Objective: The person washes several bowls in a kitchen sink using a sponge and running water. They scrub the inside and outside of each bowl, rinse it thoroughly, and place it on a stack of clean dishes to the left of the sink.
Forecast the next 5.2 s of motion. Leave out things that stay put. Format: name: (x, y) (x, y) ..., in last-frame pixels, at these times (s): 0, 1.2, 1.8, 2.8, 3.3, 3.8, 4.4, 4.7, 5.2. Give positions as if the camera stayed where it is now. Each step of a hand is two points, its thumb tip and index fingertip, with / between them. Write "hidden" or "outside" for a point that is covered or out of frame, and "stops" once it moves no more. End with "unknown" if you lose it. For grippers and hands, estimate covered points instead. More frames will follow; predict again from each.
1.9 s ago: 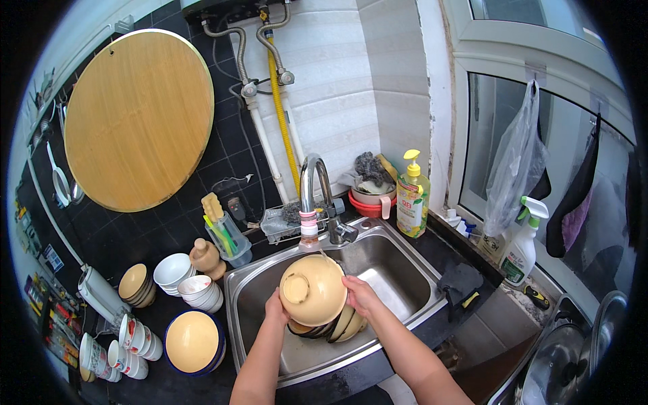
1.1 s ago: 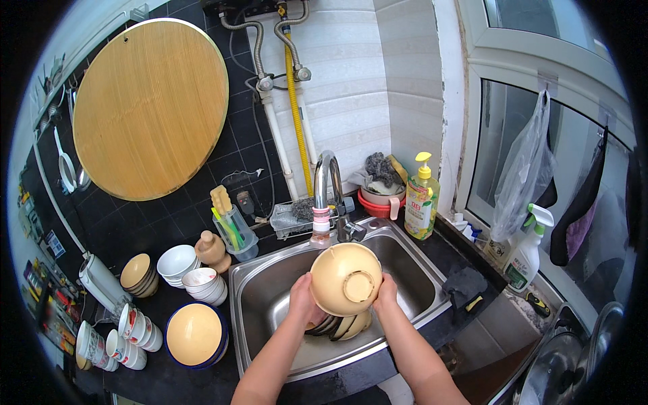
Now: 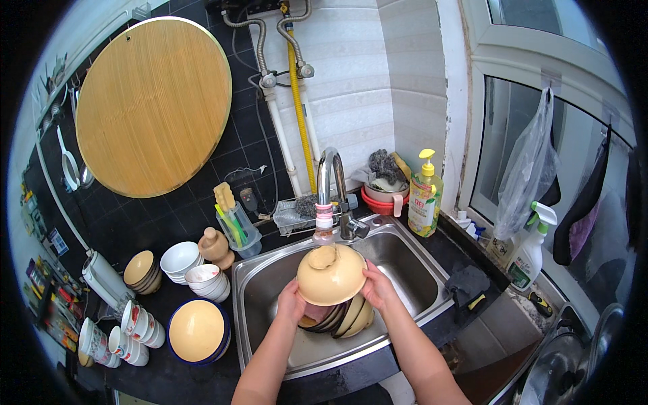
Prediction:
beige bowl with blue rim: (331, 274) (317, 285) (320, 269) (344, 278) (328, 280) (347, 295) (309, 281) (273, 273) (211, 292)
left hand: (296, 281)/(302, 273) (279, 288)/(294, 285) (298, 291)/(310, 284) (330, 303)/(337, 293) (315, 306)/(315, 291) (313, 291)/(331, 311) (288, 278)/(281, 267) (263, 288)/(254, 257) (183, 298)/(175, 283)
right hand: (364, 269)/(360, 257) (348, 277)/(348, 261) (343, 282)/(347, 258) (348, 289)/(339, 271) (355, 282)/(349, 251) (376, 279)/(376, 271) (354, 294)/(347, 288) (320, 329)/(317, 311) (320, 334)/(325, 310)

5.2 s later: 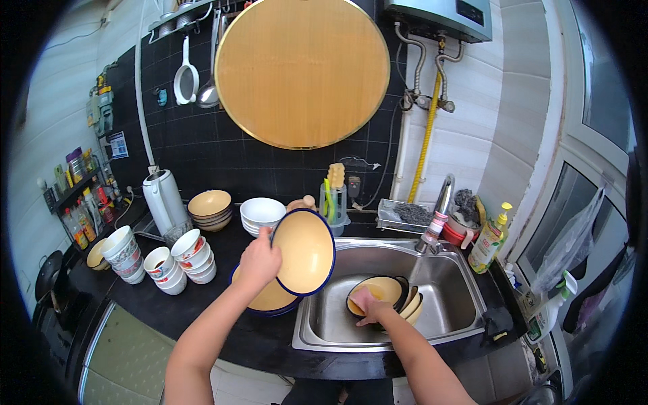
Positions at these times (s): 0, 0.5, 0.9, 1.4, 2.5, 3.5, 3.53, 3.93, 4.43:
beige bowl with blue rim: (303, 252) (262, 276) stops
beige bowl with black rim: (378, 294) (373, 298) (383, 284) (414, 278) (427, 270) (412, 263) (412, 261) (399, 263) (400, 270)
pink sponge cloth: (362, 298) hidden hidden hidden hidden hidden hidden hidden (372, 289)
left hand: (273, 248)/(267, 231) (230, 268)/(233, 277) (232, 275)/(222, 269) (271, 260)/(268, 248) (379, 285)/(386, 284) (372, 280)/(380, 277) (371, 280)/(380, 277) (377, 284)/(385, 281) (388, 286)/(396, 283)
right hand: (359, 325)/(369, 306) (364, 309)/(376, 306) (389, 276)/(390, 271) (438, 273)/(427, 270) (442, 287)/(427, 279) (447, 280)/(443, 275) (446, 278)/(442, 273) (428, 273)/(425, 265) (439, 282)/(439, 271)

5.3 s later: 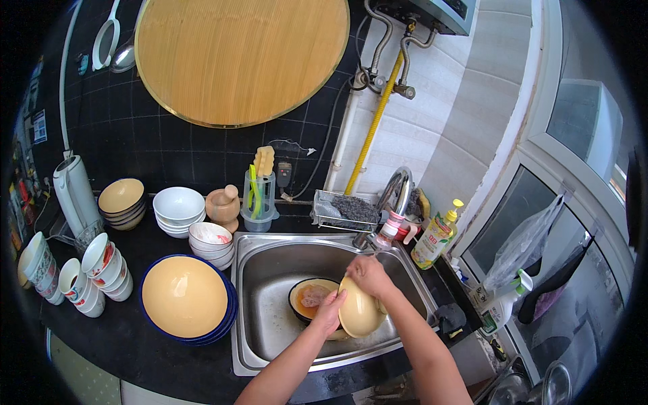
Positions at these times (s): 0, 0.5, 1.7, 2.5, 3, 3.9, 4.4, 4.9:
beige bowl with black rim: (361, 305) (358, 309) (360, 291) (365, 293) (366, 292) (343, 279) (349, 283) (337, 279)
left hand: (345, 292)/(351, 289) (346, 292)/(352, 290) (336, 290)/(343, 285) (336, 289)/(343, 285) (334, 288)/(343, 285) (307, 283)/(318, 277) (318, 284)/(327, 280) (303, 283)/(313, 277)
right hand: (350, 269)/(354, 270) (340, 273)/(347, 273) (368, 265)/(370, 263) (337, 287)/(329, 286) (336, 279)/(326, 272) (387, 286)/(382, 277) (388, 287)/(384, 281) (383, 288)/(375, 280)

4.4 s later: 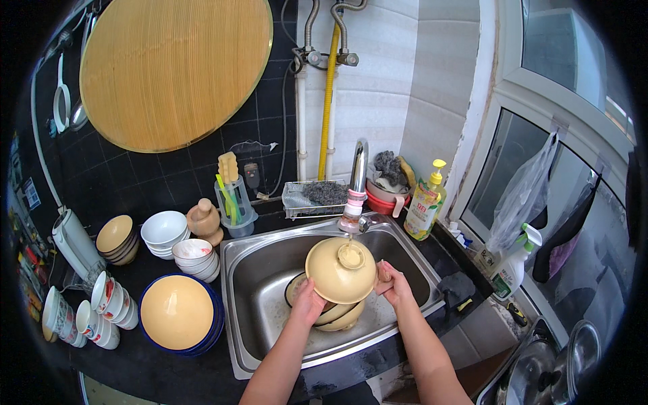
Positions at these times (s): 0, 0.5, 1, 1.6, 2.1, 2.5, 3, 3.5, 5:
beige bowl with black rim: (341, 270) (329, 268) (322, 261) (304, 260) (316, 257) (325, 259) (331, 265) (331, 266) (324, 267)
left hand: (309, 277)/(319, 271) (296, 278)/(305, 270) (285, 272)/(303, 270) (303, 286)/(287, 268) (307, 286)/(285, 259) (309, 288)/(295, 262) (318, 285)/(299, 265) (322, 290)/(307, 268) (305, 282)/(290, 254)
right hand: (385, 266)/(381, 260) (376, 270)/(369, 262) (351, 279)/(350, 262) (344, 273)/(347, 262) (329, 292)/(327, 277) (331, 289)/(339, 266) (362, 267)/(364, 257) (362, 271)/(364, 257) (345, 279)/(344, 276)

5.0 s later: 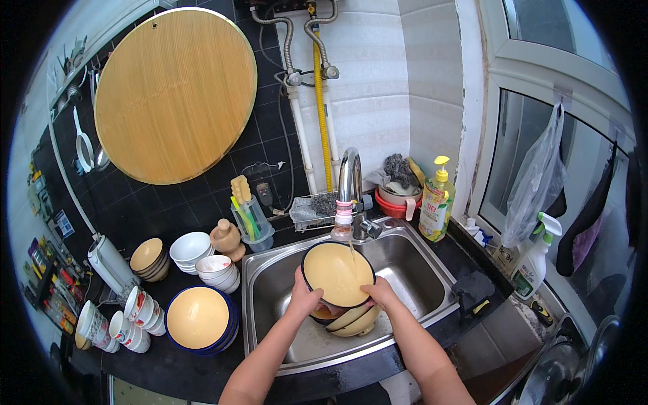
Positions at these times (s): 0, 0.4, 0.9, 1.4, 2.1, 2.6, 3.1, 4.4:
beige bowl with black rim: (338, 274) (331, 277) (326, 290) (335, 272) (362, 262) (345, 259) (334, 272) (299, 263)
left hand: (317, 289)/(304, 264) (307, 294)/(303, 280) (297, 291)/(306, 292) (306, 275)/(306, 251) (334, 257)/(338, 243) (315, 250)/(322, 238) (306, 261)/(302, 255) (274, 282)/(273, 251)
right hand: (361, 285)/(361, 282) (362, 277)/(361, 271) (361, 272)/(361, 282) (361, 283)/(361, 286) (386, 265)/(383, 266) (373, 269)/(369, 264) (368, 274)/(364, 280) (352, 297)/(353, 290)

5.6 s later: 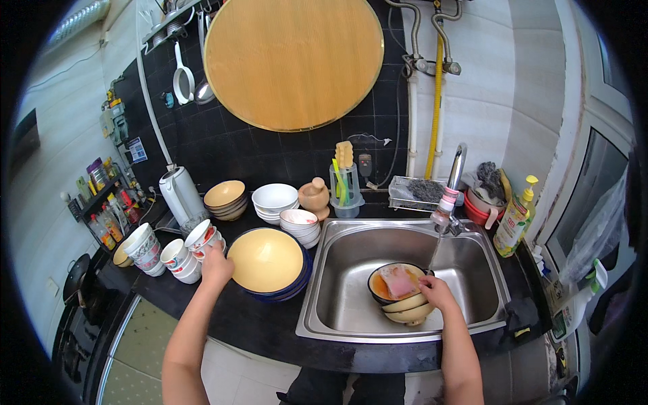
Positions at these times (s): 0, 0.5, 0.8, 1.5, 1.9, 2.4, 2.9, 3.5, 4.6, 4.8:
beige bowl with black rim: (396, 282) (396, 282) (400, 281) (400, 263) (417, 251) (421, 261) (422, 255) (421, 256) (427, 250) (426, 258)
pink sponge cloth: (398, 280) (398, 280) (398, 280) (414, 274) (413, 276) (411, 279) (410, 282) (410, 282) hidden hidden
left hand: (229, 256)/(221, 243) (377, 288)/(366, 292) (380, 297)/(375, 302) (384, 270)/(378, 260) (389, 264)/(390, 254) (396, 266)/(397, 275) (391, 264)/(391, 258) (410, 274)/(405, 271) (407, 263)/(413, 263) (405, 263)/(413, 264)
right hand: (420, 286)/(421, 280) (414, 293)/(415, 292) (415, 294)/(417, 295) (415, 291)/(419, 281) (428, 277)/(444, 260) (446, 278)/(446, 275) (446, 274)/(444, 270) (450, 261)/(450, 260) (413, 260)/(430, 237) (451, 240)/(453, 239)

